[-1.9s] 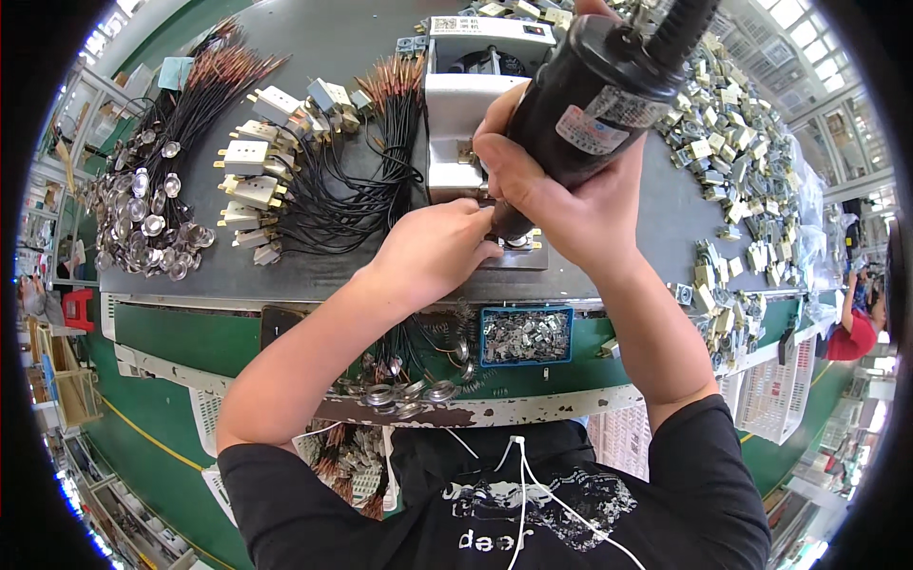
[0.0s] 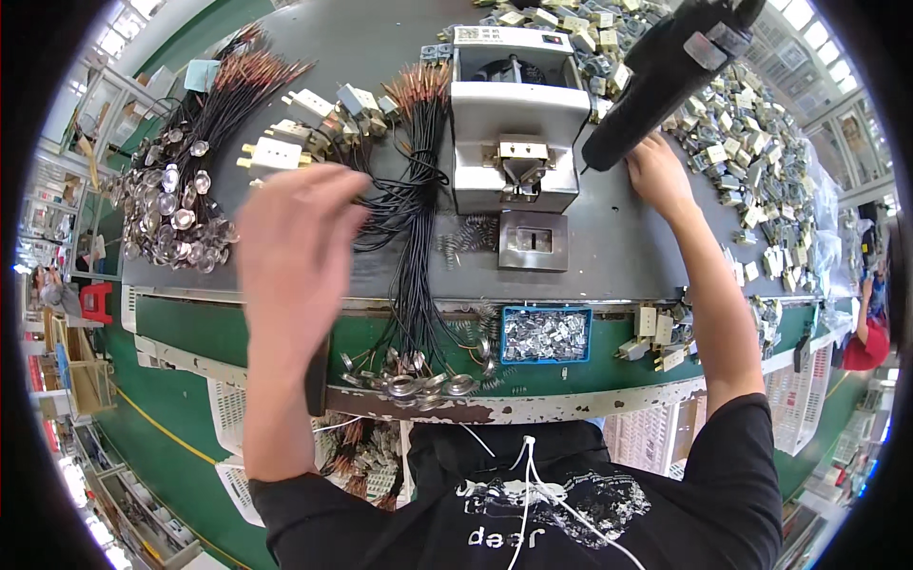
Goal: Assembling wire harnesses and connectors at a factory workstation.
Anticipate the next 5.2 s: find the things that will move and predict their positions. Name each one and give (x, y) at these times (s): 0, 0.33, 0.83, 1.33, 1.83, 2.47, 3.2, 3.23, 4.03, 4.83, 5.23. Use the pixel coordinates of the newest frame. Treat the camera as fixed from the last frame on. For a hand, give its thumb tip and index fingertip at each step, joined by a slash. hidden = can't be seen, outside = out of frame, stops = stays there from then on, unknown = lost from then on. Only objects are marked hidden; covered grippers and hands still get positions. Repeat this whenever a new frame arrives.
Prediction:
thermostat switch body with brass tabs: hidden hidden (649, 176) (633, 198) (532, 230) (533, 237) stops
black capillary lead with metal disc: hidden hidden hidden hidden hidden hidden (519, 318) (544, 296) (595, 299) (598, 290) (585, 225)
left hand: (352, 212)/(354, 180) (437, 220)/(439, 213) (447, 232)/(443, 221) (449, 245)/(454, 230) (389, 224)/(403, 200) (375, 288)/(396, 277) (411, 272)/(417, 256) (412, 255)/(418, 237) (503, 236)/(508, 217) (535, 268)/(539, 250) (514, 280)/(517, 265)
right hand: (638, 164)/(622, 133) (642, 161)/(640, 137) (652, 191)/(655, 174) (634, 222)/(645, 176) (548, 255)/(539, 233) (562, 255)/(542, 235) (495, 351)/(486, 308) (514, 329)/(510, 288) (578, 300)/(562, 281) (586, 311)/(585, 269) (576, 246)/(572, 209)

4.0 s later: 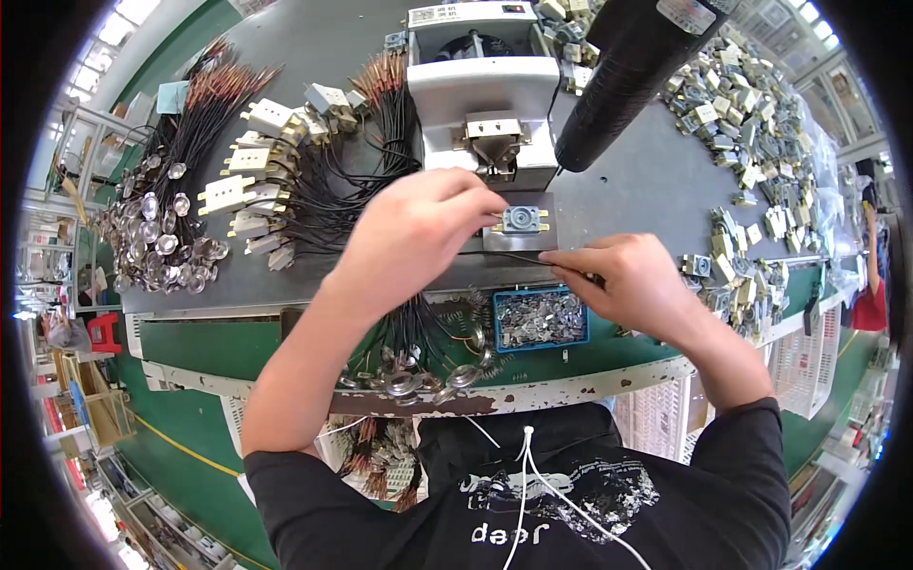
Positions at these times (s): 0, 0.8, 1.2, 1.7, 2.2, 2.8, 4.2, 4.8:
black electric screwdriver: (635, 64) (635, 64) (635, 64) (635, 64) (635, 64) (635, 64) (580, 33) (660, 101)
black capillary lead with metal disc: (588, 278) (589, 269) (569, 201) (537, 252) (539, 266) (532, 215) stops
left hand: (483, 221)/(486, 202) (520, 252)/(522, 233) (499, 267)/(501, 250) (484, 267)/(478, 256) (507, 275)/(485, 264) (520, 238)/(527, 200) (510, 233)/(518, 206) (510, 232)/(516, 207)
right hand: (570, 280)/(552, 261) (579, 290)/(575, 247) (561, 224)/(554, 186) (540, 250)/(520, 237) (542, 278)/(526, 243) (636, 200)/(651, 132) (485, 18)/outside (592, 67)/(581, 54)

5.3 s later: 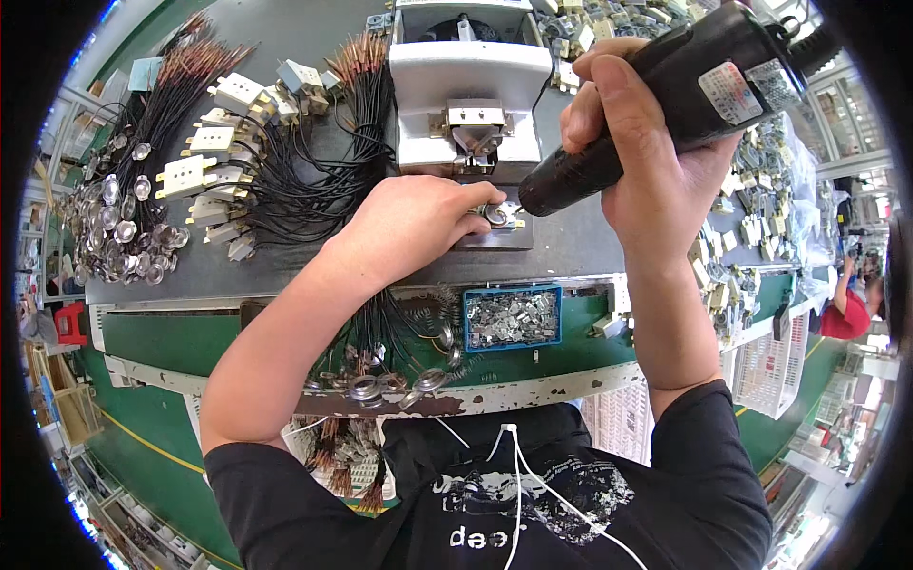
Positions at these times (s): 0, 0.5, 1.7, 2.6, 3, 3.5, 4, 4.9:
black electric screwdriver: (659, 114) (676, 131) (665, 125) (646, 122) (640, 128) (709, 123) (621, 45) (572, 22)
left hand: (480, 226)/(484, 201) (494, 227)/(488, 201) (490, 230)/(492, 200) (488, 227)/(488, 202) (484, 232)/(491, 201) (486, 324)/(490, 320) (492, 325)/(505, 319) (489, 304)/(510, 293)
right hand: (605, 69)/(588, 60) (659, 82)/(749, 14) (623, 84)/(725, 11) (554, 101)/(554, 100) (530, 121)/(532, 108) (748, 63)/(704, 2) (520, 8)/outside (455, 6)/outside

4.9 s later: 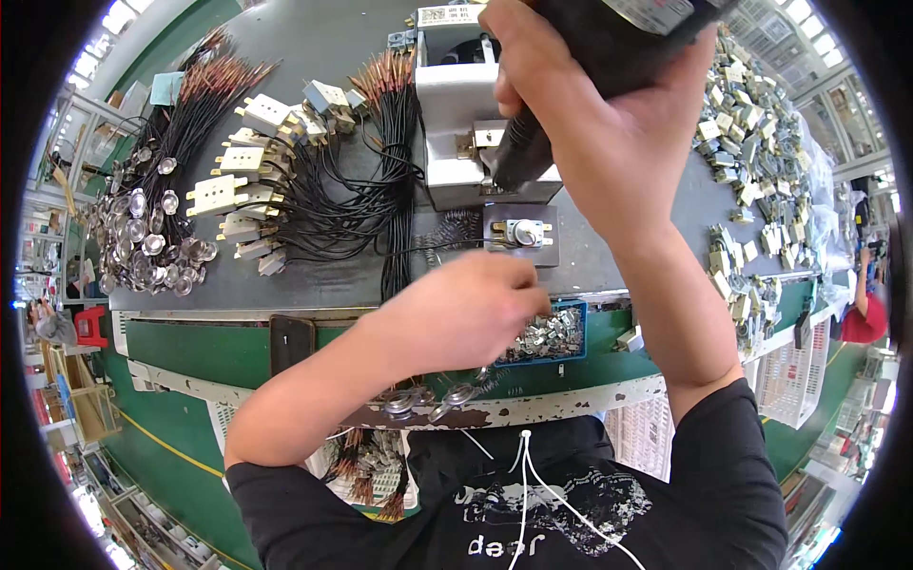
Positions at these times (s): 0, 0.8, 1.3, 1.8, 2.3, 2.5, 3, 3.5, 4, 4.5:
black electric screwdriver: (592, 50) (644, 111) (530, 62) (554, 92) (559, 105) (720, 124) (637, 74) stops
thermostat switch body with brass tabs: (524, 232) (524, 232) (524, 232) (524, 232) (529, 233) (531, 234) (515, 257) (380, 226) (215, 196) (215, 196)
black capillary lead with metal disc: (528, 231) (528, 231) (528, 231) (528, 231) (530, 232) (531, 233) (517, 253) hidden hidden hidden
thermostat switch body with brass tabs: hidden hidden hidden hidden hidden hidden hidden (645, 312) (599, 270) (581, 247)
left hand: (515, 320)/(536, 309) (494, 251)/(492, 242) (495, 248)/(490, 238) (501, 245)/(476, 227) (498, 245)/(489, 221) (517, 257)/(525, 221) (496, 268)/(519, 247) (233, 125)/(231, 98) (410, 257)/(406, 232) (409, 231)/(407, 217)
right hand: (478, 36)/outside (511, 121)/(544, 85) (434, 92)/outside (451, 163)/outside (473, 151)/(479, 118) (687, 95)/(659, 62) (761, 197)/(793, 159) (642, 328)/(630, 292) (623, 260)/(594, 225) (575, 256)/(557, 207)

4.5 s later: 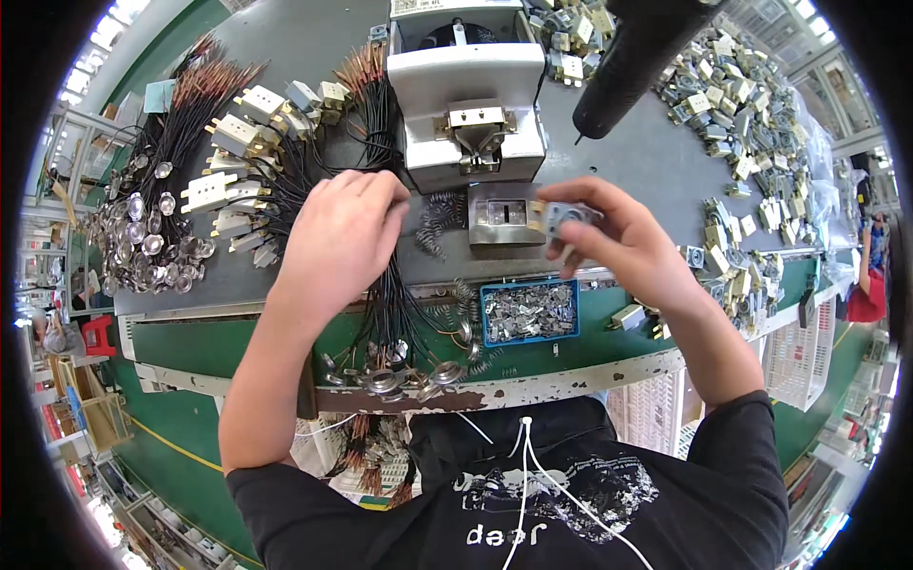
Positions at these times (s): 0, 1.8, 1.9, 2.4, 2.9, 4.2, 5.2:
thermostat switch body with brass tabs: (566, 221) (510, 211) stops
black capillary lead with metal disc: hidden (395, 377) (411, 375) (440, 350) (501, 339) (571, 238) (537, 213)
left hand: (397, 215)/(394, 201) (355, 276)/(372, 266) (363, 289)/(385, 274) (368, 311)/(377, 312) (404, 197)/(407, 187) (490, 259)/(497, 239) (483, 255)/(481, 244)
right hand: (561, 230)/(542, 183) (431, 300)/(404, 295) (434, 291)/(416, 284) (449, 296)/(437, 244) (486, 303)/(462, 273) (557, 258)/(554, 218) (545, 215)/(535, 195)

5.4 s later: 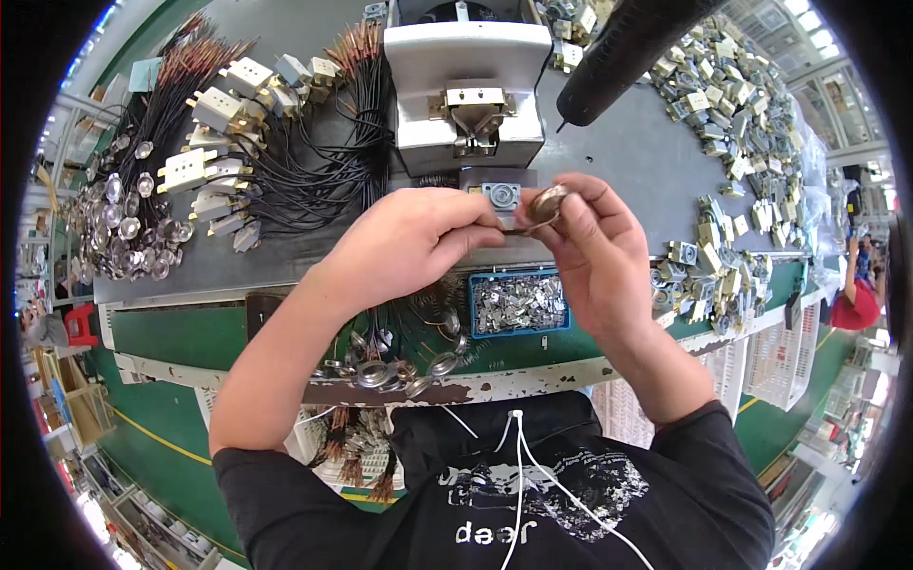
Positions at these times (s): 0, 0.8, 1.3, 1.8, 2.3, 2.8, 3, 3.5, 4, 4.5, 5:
black electric screwdriver: (625, 46) (625, 46) (625, 46) (713, 83) outside outside outside outside (662, 81) (653, 87) (650, 97)
black capillary lead with metal disc: (546, 204) (512, 253) (512, 192) (506, 197) stops
left hand: (484, 242)/(481, 232) (490, 266)/(472, 239) (495, 209)/(512, 173) (489, 211)/(498, 182) stops
right hand: (561, 195)/(542, 174) (513, 259)/(497, 236) (743, 136)/(762, 70) outside outside outside outside outside (580, 51)/(572, 40) (529, 85)/(545, 72) (533, 96)/(541, 83)

